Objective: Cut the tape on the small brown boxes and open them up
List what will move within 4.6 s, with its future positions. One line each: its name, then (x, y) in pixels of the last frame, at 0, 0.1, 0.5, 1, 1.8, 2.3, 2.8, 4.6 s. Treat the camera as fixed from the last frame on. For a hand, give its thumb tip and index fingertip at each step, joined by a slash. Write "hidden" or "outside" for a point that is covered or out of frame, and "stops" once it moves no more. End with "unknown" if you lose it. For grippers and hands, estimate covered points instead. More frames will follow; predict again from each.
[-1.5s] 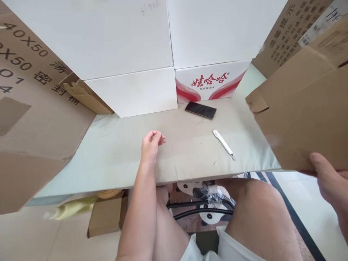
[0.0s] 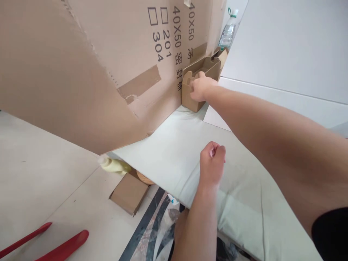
small brown box with clear tape: (199, 87) (199, 86) (203, 119) (338, 250) outside outside outside outside
left hand: (222, 147)/(221, 156) (212, 144)/(212, 153) (172, 150)/(173, 154) (268, 150)/(263, 153) (321, 178)/(285, 169) outside/(314, 178) outside/(328, 178) outside/(320, 252)
right hand: (194, 94)/(191, 88) (196, 94)/(192, 93) (230, 139)/(221, 140) outside outside outside outside outside/(347, 235)

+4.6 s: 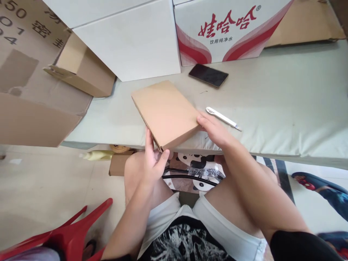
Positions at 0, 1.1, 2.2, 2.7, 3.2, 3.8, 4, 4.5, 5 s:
small brown box with clear tape: (166, 115) (187, 103) (197, 112) (194, 113) (189, 113) stops
white utility knife: (223, 118) hidden (243, 87) (221, 105) (219, 103) (213, 106) (210, 107) (209, 109) (208, 111)
left hand: (168, 152)/(149, 128) (182, 92)/(177, 82) (188, 105)/(182, 83) (183, 106)/(183, 84) (178, 107)/(179, 87) stops
right hand: (195, 115)/(185, 113) (212, 115)/(203, 114) (232, 78)/(226, 74) (192, 102)/(193, 91) (194, 89)/(188, 94) (190, 100)/(190, 94) (188, 103)/(188, 96) (187, 103)/(188, 101) (188, 106)/(188, 104)

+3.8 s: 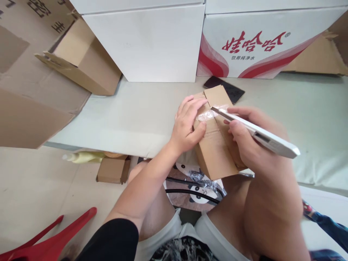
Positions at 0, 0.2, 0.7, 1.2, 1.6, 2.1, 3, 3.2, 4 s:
white utility knife: (256, 133) (252, 133) (250, 134) (250, 137) (254, 139) (266, 141) (249, 119) (248, 115) (248, 115)
left hand: (207, 124)/(208, 103) (207, 124)/(208, 103) (206, 123)/(208, 103) (207, 123)/(208, 104) (207, 123)/(208, 104) (207, 124)/(209, 104) (198, 122)/(204, 110) (196, 122)/(202, 109) (182, 118)/(177, 98)
right hand: (228, 122)/(224, 113) (225, 124)/(222, 115) (224, 124)/(221, 121) (225, 128)/(222, 125) (228, 129)/(223, 125) (230, 130)/(224, 132) (243, 128)/(239, 122) (241, 126)/(238, 117) (254, 126)/(244, 115)

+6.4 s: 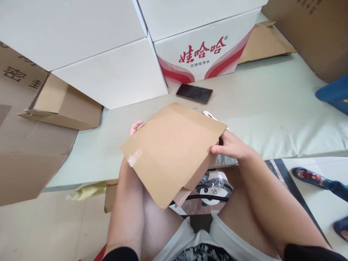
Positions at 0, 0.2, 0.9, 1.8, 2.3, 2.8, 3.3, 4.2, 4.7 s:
small brown box with clear tape: (173, 154) (174, 151) hidden (188, 155) hidden (171, 132) (171, 131) (169, 121) (170, 126)
left hand: (144, 130)/(139, 123) (142, 130)/(141, 123) (138, 152)/(152, 128) unknown
right hand: (209, 151)/(195, 131) (211, 136)/(209, 124) (230, 116)/(238, 130) (221, 119)/(223, 132) (211, 131)/(211, 110) (201, 135)/(201, 118) (196, 136)/(198, 118) (194, 145)/(193, 138) unknown

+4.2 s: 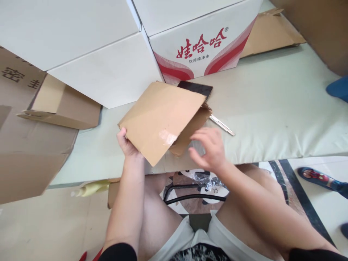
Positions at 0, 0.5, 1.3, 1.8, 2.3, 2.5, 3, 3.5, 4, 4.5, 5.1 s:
small brown box with clear tape: (165, 121) (166, 126) (168, 134) (167, 144) (183, 138) (178, 133) (320, 143) outside (264, 47) stops
black smartphone: (196, 89) (196, 89) (196, 89) (196, 89) (196, 89) (196, 89) (196, 89) (196, 89) (167, 95) (177, 95) (188, 94)

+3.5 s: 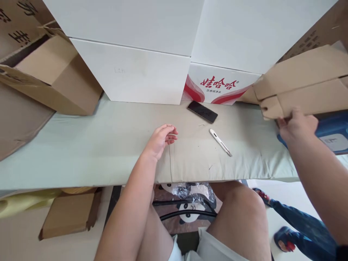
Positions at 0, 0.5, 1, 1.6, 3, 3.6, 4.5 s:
small brown box with clear tape: (302, 83) (251, 100) stops
small brown box with tabbed flaps: (57, 76) (57, 76) (57, 76) (57, 76) (179, 157) (172, 154) (174, 147)
left hand: (176, 126)/(174, 130) (174, 125)/(174, 129) (170, 124)/(170, 128) (161, 123)/(161, 127) (120, 117)/(124, 117) (168, 117)/(158, 107) (142, 120)/(139, 110)
right hand: (284, 95)/(268, 99) (199, 118)/(201, 108) (192, 116)/(193, 103) (168, 112)/(166, 105) (218, 173)/(209, 184) (219, 184)/(218, 189) (227, 193)/(211, 178)

